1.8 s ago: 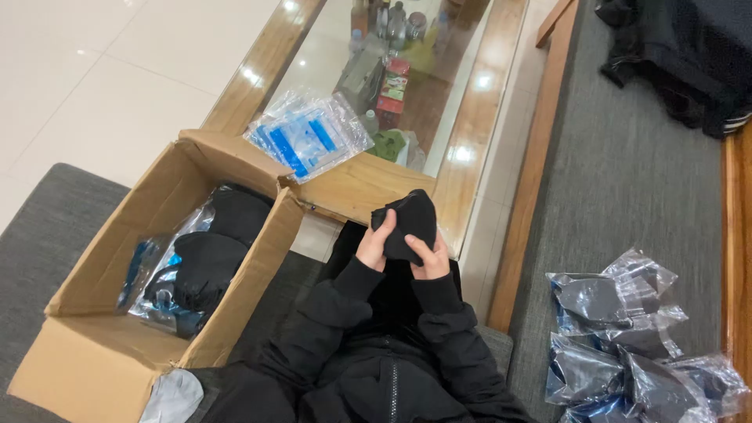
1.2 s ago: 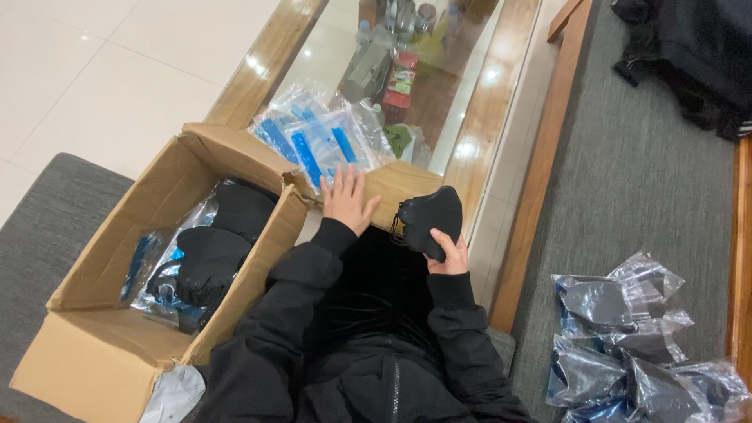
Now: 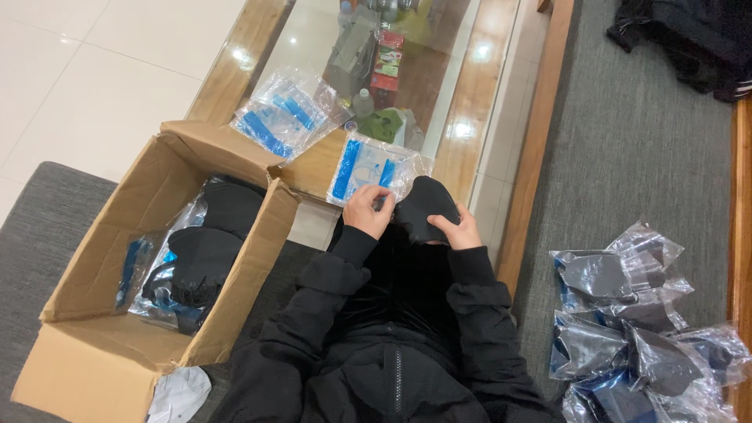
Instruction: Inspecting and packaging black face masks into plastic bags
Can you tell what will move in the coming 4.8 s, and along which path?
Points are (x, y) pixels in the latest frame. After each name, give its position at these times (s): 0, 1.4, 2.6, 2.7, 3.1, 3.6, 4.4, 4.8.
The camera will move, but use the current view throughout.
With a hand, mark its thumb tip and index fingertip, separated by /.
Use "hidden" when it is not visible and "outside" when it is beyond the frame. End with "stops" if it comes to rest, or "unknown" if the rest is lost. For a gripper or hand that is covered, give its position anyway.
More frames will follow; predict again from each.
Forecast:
stack of black face masks: (427, 209) (418, 206) (413, 196) (411, 196) (412, 194) (402, 186) (382, 180) (410, 179)
clear plastic bag with blue print: (378, 172) (390, 169) (378, 168) (379, 168) (380, 172) (380, 172) (380, 174) (408, 169)
clear plastic bag with blue print: (374, 172) (369, 167) hidden hidden hidden (357, 168) (360, 172) (362, 174)
left hand: (391, 197)/(389, 198) (390, 199)/(334, 168) (381, 190)/(392, 194) (387, 194)/(392, 195) (402, 206)/(397, 198) (391, 192)/(386, 187) (403, 200)/(389, 179) (407, 217)/(387, 176)
right hand: (421, 218)/(437, 211) (423, 201)/(430, 196) (422, 202)/(438, 186) (413, 204)/(429, 187) (416, 200)/(436, 185) (418, 197)/(427, 187) (443, 181)/(417, 178) (433, 178)/(433, 178)

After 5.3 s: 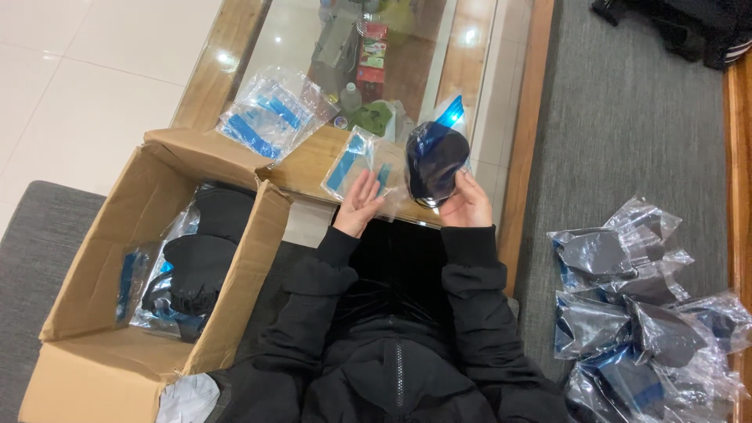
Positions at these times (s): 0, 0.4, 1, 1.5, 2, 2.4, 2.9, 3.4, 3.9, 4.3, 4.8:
stack of black face masks: (436, 162) (507, 182) (458, 186) (452, 191) (436, 188) (412, 186) (425, 192) (421, 186) (419, 188) (432, 197) (608, 257)
clear plastic bag with blue print: (437, 155) (516, 166) (466, 182) (457, 185) (442, 182) (414, 186) (425, 192) (421, 184) (419, 188) (429, 195) (602, 253)
clear plastic bag with blue print: (365, 172) (371, 176) (354, 165) (347, 159) (361, 105) stops
left hand: (384, 200)/(365, 171) (382, 196)/(373, 161) (348, 171)/(324, 148) (330, 166)/(313, 157) (345, 162)/(300, 131) (412, 203)/(399, 157) (408, 196)/(402, 171) (401, 194)/(393, 168) (411, 206)/(410, 167) (414, 207)/(405, 166) (395, 230)/(397, 223)
right hand: (457, 167)/(451, 156) (506, 179)/(504, 171) (493, 187)/(499, 170) (487, 192)/(490, 177) (473, 193)/(475, 177) (432, 199)/(440, 182) (439, 202)/(461, 187) (416, 202)/(436, 187) (418, 210)/(448, 175) (430, 205)/(446, 184) (586, 250)/(602, 276)

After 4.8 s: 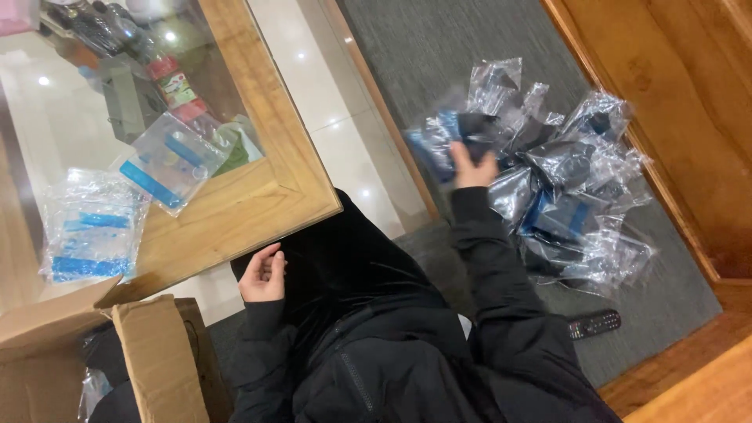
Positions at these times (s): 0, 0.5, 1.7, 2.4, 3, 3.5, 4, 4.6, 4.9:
stack of black face masks: (466, 137) (510, 232) (487, 243) stops
clear plastic bag with blue print: (461, 137) (508, 232) (486, 241) stops
stack of black face masks: outside outside outside (153, 392) (145, 400) outside (248, 235) (246, 214) (242, 216)
left hand: (279, 252)/(276, 245) (274, 255)/(272, 247) outside (146, 408)/(109, 394) (141, 420)/(100, 401) outside (248, 245)/(199, 220) (238, 230)/(208, 193) (236, 232)/(205, 200)
right hand: (449, 144)/(479, 152) (508, 239)/(535, 239) (293, 289)/(279, 287) (289, 290)/(279, 289) (291, 290)/(282, 290) (282, 291)/(274, 294) (254, 242)/(243, 208) (262, 216)/(249, 195) (254, 224)/(247, 203)

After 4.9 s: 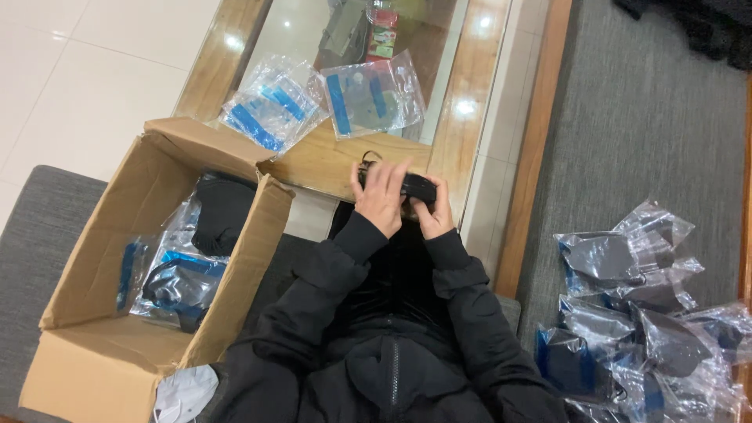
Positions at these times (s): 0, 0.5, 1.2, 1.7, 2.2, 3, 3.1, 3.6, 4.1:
stack of black face masks: (405, 184) (384, 196) (367, 209) (361, 216) (360, 210) (358, 208) (358, 208) (358, 210) (359, 219)
black face mask: hidden hidden hidden (366, 243) (422, 198) (434, 201) (434, 198) (438, 211) (438, 211)
left hand: (400, 195)/(409, 157) (400, 211)/(399, 206) (381, 216)/(376, 203) (385, 230)/(369, 212) (377, 227)/(364, 216) (378, 232)/(364, 220) (379, 234)/(365, 220) (381, 243)/(366, 226) (381, 234)/(364, 212)
right hand: (409, 198)/(419, 178) (410, 204)/(421, 181) (395, 236)/(408, 208) (392, 233)/(397, 228) (438, 204)/(442, 203) (423, 214)/(436, 191) (424, 212)/(437, 189) (408, 218)/(413, 197) (395, 225)/(396, 198)

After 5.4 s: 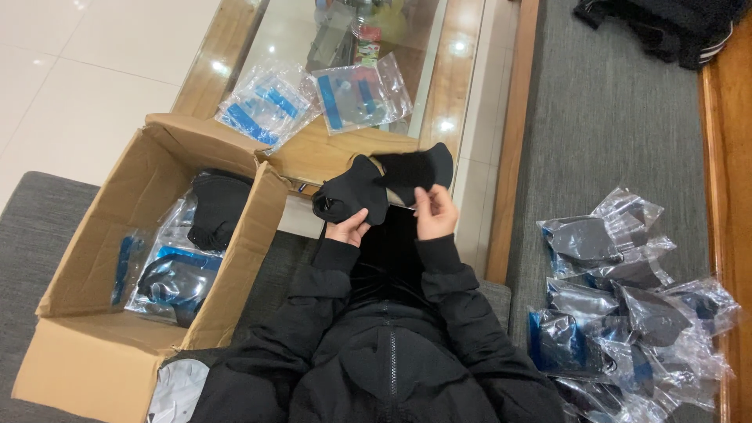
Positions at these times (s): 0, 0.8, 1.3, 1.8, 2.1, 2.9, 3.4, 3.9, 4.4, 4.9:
black face mask: (408, 174) (426, 168) (425, 172) (425, 172) (425, 172) (425, 172) (425, 172) hidden hidden hidden
black face mask: hidden hidden hidden hidden hidden (362, 194) (367, 202) (425, 168) stops
right hand: (420, 191)/(423, 189) (439, 182)/(453, 170) (416, 187)/(422, 176) (372, 212)/(389, 180) (375, 213)/(387, 181) (378, 210)/(379, 201) (386, 203)/(384, 199) (435, 183)/(441, 180) (434, 182)/(451, 171) (436, 182)/(443, 172)

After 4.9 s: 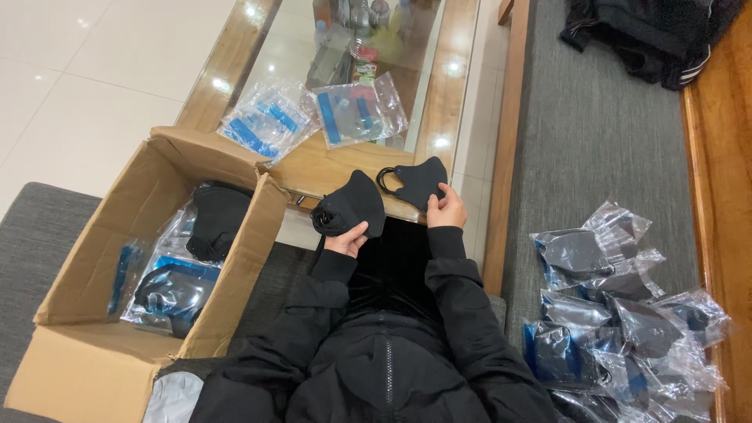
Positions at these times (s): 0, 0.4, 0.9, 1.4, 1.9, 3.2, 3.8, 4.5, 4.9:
black face mask: hidden hidden hidden hidden (361, 205) (421, 184) stops
right hand: (433, 196)/(440, 186) (405, 200)/(408, 191) (373, 220)/(387, 189) (374, 223)/(384, 194) (370, 225)/(369, 216) (433, 197)/(443, 191) (432, 195)/(441, 185) (398, 205)/(396, 194) (385, 214)/(388, 194)

